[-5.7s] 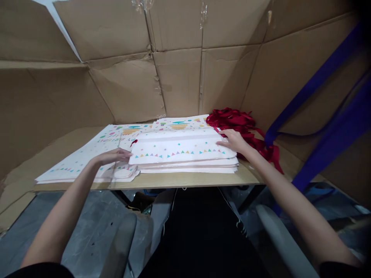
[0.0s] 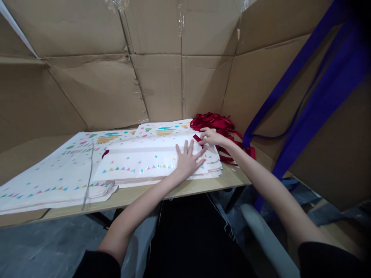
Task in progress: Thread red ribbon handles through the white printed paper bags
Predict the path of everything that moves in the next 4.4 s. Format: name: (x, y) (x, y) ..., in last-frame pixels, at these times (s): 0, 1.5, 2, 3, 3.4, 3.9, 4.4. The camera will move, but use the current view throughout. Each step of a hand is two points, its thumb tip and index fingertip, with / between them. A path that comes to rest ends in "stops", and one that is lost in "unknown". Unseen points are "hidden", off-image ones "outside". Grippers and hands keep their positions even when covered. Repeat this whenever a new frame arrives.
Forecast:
white printed paper bag: (152, 159) (151, 160) (151, 160) (160, 159) stops
right hand: (198, 144)/(201, 144) (199, 145)/(201, 146) (202, 145)/(205, 141) (204, 144)/(204, 142) (203, 145)/(207, 139) (204, 144)/(211, 142) unknown

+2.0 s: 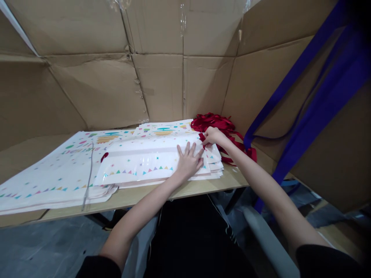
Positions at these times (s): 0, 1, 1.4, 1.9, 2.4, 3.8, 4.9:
white printed paper bag: (152, 161) (161, 159) (162, 158) (162, 158) (160, 159) (156, 160) (164, 158)

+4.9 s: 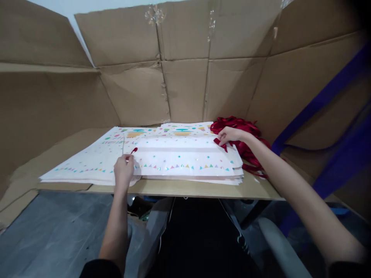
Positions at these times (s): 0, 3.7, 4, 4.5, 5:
left hand: (133, 156)/(135, 156) (135, 153)/(134, 147) (137, 152)/(133, 145) (137, 153)/(135, 146) (137, 153)/(135, 148)
right hand: (219, 146)/(222, 142) (220, 147)/(221, 144) (225, 147)/(224, 145) stops

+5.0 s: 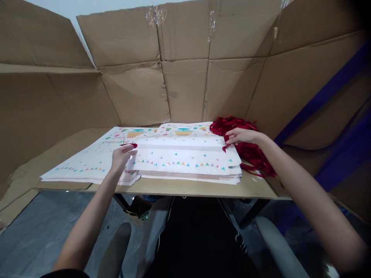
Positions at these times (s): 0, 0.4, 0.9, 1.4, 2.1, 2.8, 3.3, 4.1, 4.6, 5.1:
white printed paper bag: (179, 154) (175, 154) (172, 156) (171, 157) (178, 156) (185, 154) (185, 153) (182, 155) (181, 154) (175, 155)
left hand: (137, 152)/(135, 148) (216, 166)/(218, 154) (222, 166)/(224, 154) (222, 166)/(221, 152) (131, 138)/(134, 139) (137, 151)/(138, 150) (127, 150)/(131, 147) (124, 148)/(127, 145) (128, 145)/(128, 143) (125, 142)/(124, 140)
right hand: (225, 145)/(227, 142) (220, 144)/(223, 141) (216, 145)/(219, 142) (221, 142)/(217, 143) (216, 156)/(218, 141) (220, 151)/(220, 137) (219, 151)/(220, 138) (219, 151)/(219, 139) (220, 151)/(220, 138) (215, 157)/(218, 144)

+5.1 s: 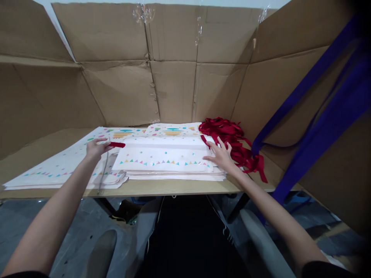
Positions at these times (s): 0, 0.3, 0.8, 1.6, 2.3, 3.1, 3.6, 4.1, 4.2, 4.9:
white printed paper bag: (165, 155) (164, 155) (159, 155) stops
left hand: (111, 143)/(109, 141) (110, 140)/(108, 140) (197, 158)/(196, 146) (204, 159)/(197, 140) unknown
right hand: (204, 156)/(206, 143) (204, 156)/(209, 141) (202, 148)/(210, 151) (203, 147)/(210, 152) (202, 144)/(208, 146) (202, 149)/(204, 144) (203, 150)/(205, 145) (204, 144)/(208, 144) (208, 143)/(209, 143) (204, 147)/(207, 151)

